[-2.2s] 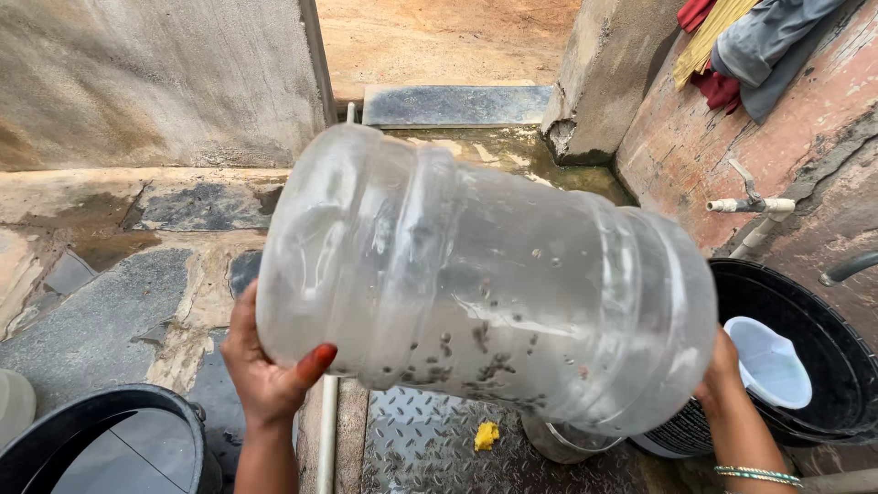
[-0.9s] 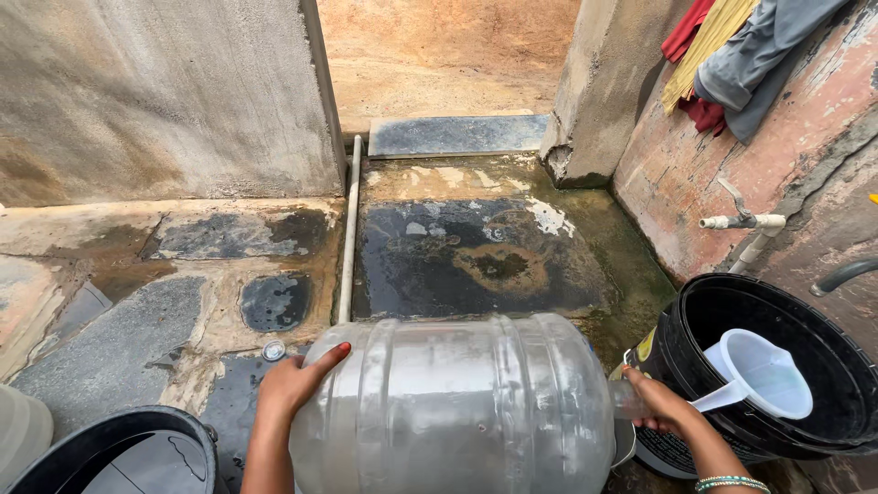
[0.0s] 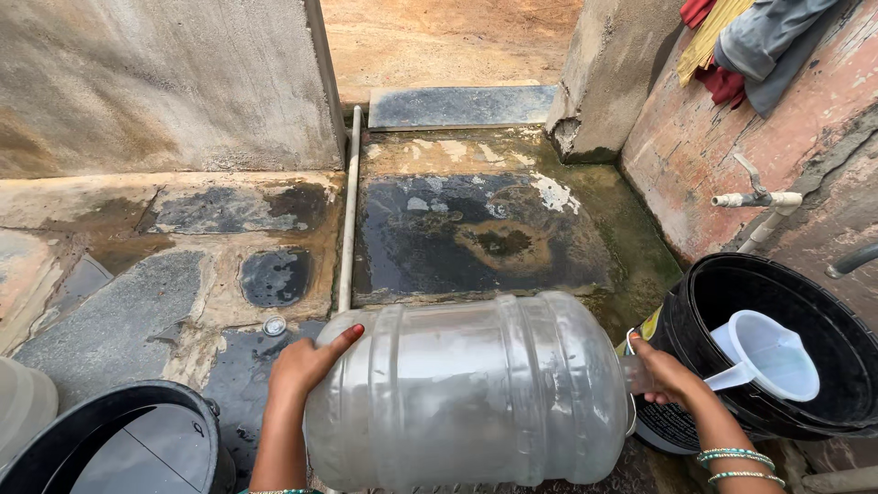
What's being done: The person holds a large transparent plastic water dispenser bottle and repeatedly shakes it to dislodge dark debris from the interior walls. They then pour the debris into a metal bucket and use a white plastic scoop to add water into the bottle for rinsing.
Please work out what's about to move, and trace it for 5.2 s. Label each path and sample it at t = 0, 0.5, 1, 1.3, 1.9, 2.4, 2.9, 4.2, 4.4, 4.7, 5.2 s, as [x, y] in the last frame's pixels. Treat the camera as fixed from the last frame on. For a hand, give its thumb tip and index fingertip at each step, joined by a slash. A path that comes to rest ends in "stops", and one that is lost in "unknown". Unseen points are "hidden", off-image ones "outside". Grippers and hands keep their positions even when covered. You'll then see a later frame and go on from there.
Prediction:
large transparent plastic water bottle: [466, 392] [499, 286] [448, 368] [536, 208] [703, 212] [585, 174] [566, 179] [754, 188] [749, 258] [778, 238] [759, 230]
left hand: [356, 328]/[315, 343] [313, 420]/[268, 308] [343, 313]/[294, 315] [410, 319]/[267, 150] [850, 301]/outside [490, 380]/[433, 321] [568, 333]/[525, 301] [647, 359]/[636, 336] [663, 353]/[652, 328] [667, 360]/[657, 334] [667, 361]/[656, 335]
right hand: [638, 327]/[629, 366] [720, 281]/[686, 284] [625, 346]/[601, 360] [686, 323]/[639, 306] [583, 315]/[553, 298] [565, 326]/[546, 310] [583, 341]/[568, 331] [674, 341]/[649, 327] [681, 335]/[656, 320] [674, 340]/[650, 326] [682, 351]/[655, 336]

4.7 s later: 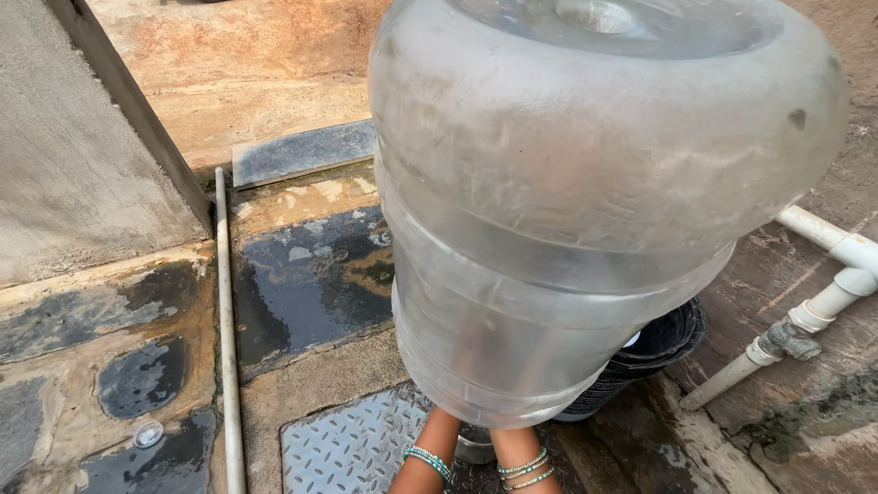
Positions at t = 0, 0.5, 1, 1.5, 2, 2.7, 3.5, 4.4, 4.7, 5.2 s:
large transparent plastic water bottle: [562, 220] [545, 217] [529, 174] [534, 241] [485, 200] [269, 327] [356, 365] [339, 349] [339, 344] [344, 340]
white plastic scoop with handle: [632, 339] [632, 339] [632, 339] [632, 339] [632, 339] [632, 339] [632, 339] [592, 313] [587, 304] [580, 291]
left hand: [508, 346]/[500, 324] [506, 347]/[496, 325] [507, 316]/[491, 302] [508, 341]/[495, 321] [506, 332]/[490, 314] [374, 281]/[395, 276] [326, 320]/[378, 355] [354, 338]/[342, 310] [353, 338]/[347, 310] [355, 325]/[341, 305]
right hand: [504, 328]/[486, 319] [511, 336]/[491, 328] [511, 301]/[489, 294] [519, 319]/[494, 311] [505, 307]/[482, 301] [490, 365]/[489, 358] [599, 165]/[635, 140] [595, 328]/[597, 319] [562, 352]/[561, 344] [577, 319]/[578, 312]

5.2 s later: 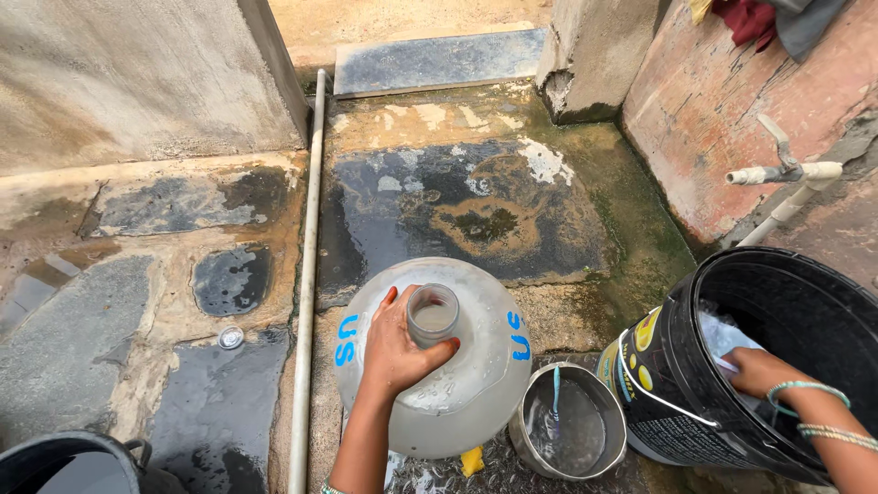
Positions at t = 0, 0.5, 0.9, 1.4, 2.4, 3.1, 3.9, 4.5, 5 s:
large transparent plastic water bottle: [434, 357] [414, 386] [404, 393] [402, 401] [412, 399] [408, 403] [404, 406] [406, 401] [385, 384]
white plastic scoop with handle: [727, 343] [830, 329] [531, 291] [497, 265] [483, 254] [461, 256] [868, 465] [766, 464] [766, 464]
left hand: [452, 344]/[439, 309] [443, 342]/[421, 306] [450, 345]/[417, 302] [444, 346]/[409, 304] [447, 365]/[391, 307] [453, 377]/[397, 313] [416, 376]/[393, 325] [447, 428]/[395, 345] [423, 409]/[389, 338]
right hand: [714, 380]/[715, 368] [801, 383]/[824, 366] [550, 342]/[561, 331] [529, 321]/[537, 317] [520, 297]/[529, 300] [512, 295]/[516, 287] [796, 429]/[834, 422] [586, 394]/[625, 344] [374, 318]/[401, 270]

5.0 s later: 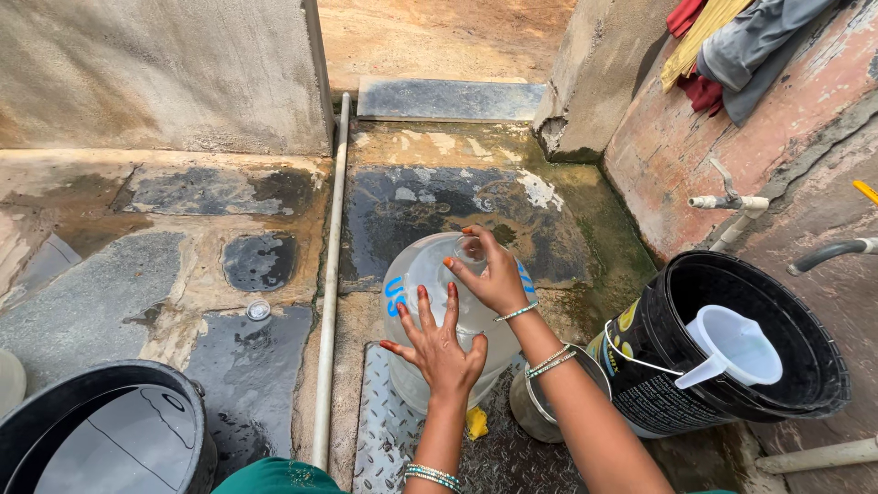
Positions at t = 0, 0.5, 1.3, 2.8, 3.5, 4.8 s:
large transparent plastic water bottle: [453, 318] [455, 351] [456, 367] [467, 377] [544, 277] [406, 340]
left hand: [479, 342]/[453, 285] [472, 337]/[416, 288] [457, 331]/[431, 284] [347, 348]/[346, 351] [368, 376]/[385, 358] [326, 265]/[262, 252]
right hand: [448, 265]/[465, 232] [487, 237]/[511, 231] [510, 262]/[528, 276] [467, 294]/[478, 284] [695, 105]/[699, 91] [586, 342]/[567, 372]

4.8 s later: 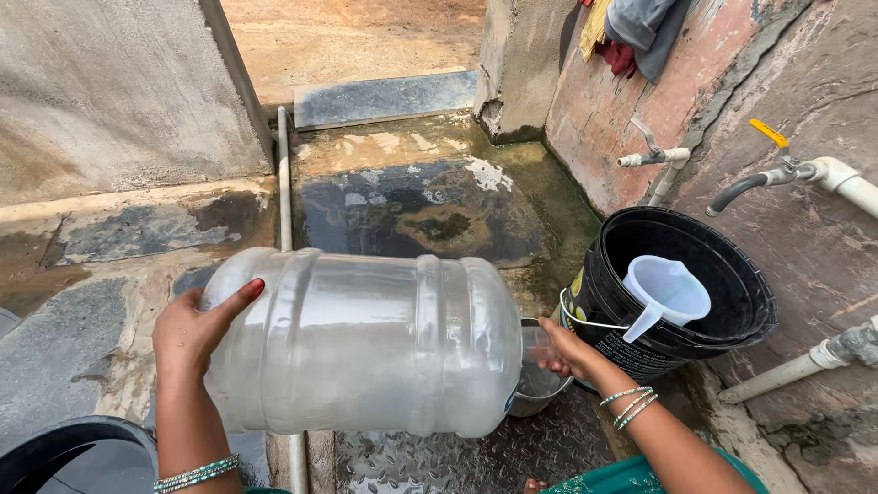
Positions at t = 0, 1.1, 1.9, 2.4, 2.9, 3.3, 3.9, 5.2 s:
large transparent plastic water bottle: [364, 343] [355, 228] [408, 281] [407, 286] [389, 246] [409, 288] [385, 217] [673, 223]
left hand: [262, 284]/[201, 284] [159, 300]/[153, 254] [255, 317]/[242, 289] [282, 311]/[241, 289] [204, 310]/[196, 276] [280, 314]/[238, 300] [288, 267]/[168, 187] [633, 276]/[613, 110]
right hand: [544, 314]/[533, 346] [588, 238]/[571, 237] [592, 256]/[577, 269] [576, 273]/[561, 280] [597, 237]/[581, 237] [588, 265]/[571, 270] [598, 259]/[572, 259] [567, 297]/[545, 290]

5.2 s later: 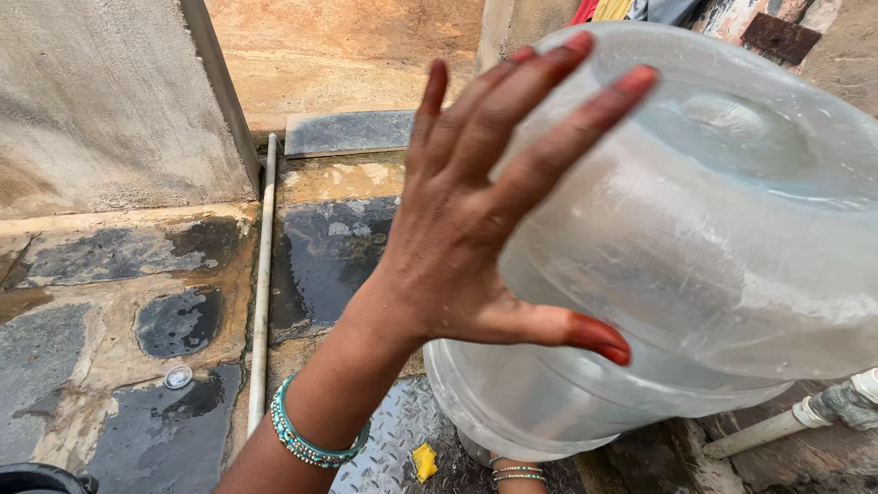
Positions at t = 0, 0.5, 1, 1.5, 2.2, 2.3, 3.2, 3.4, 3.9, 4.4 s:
large transparent plastic water bottle: [631, 268] [611, 217] [641, 226] [573, 171] [632, 224] [616, 212] [615, 213] [545, 208] [547, 135] [470, 57]
left hand: [554, 346]/[535, 160] [568, 376]/[530, 315] [567, 361]/[530, 314] [564, 352]/[530, 318] [561, 366]/[540, 342] [562, 361]/[542, 340] [559, 354]/[541, 336] [558, 353]/[540, 336] [540, 322]/[530, 311] [372, 280]/[393, 274]
right hand: [520, 338]/[499, 327] [565, 348]/[545, 337] [584, 343]/[561, 331] [560, 321]/[539, 313] [561, 346]/[539, 335] [554, 335]/[533, 326] [583, 334]/[556, 317] [562, 332]/[539, 321] [554, 339]/[518, 323] [423, 337]/[427, 275]

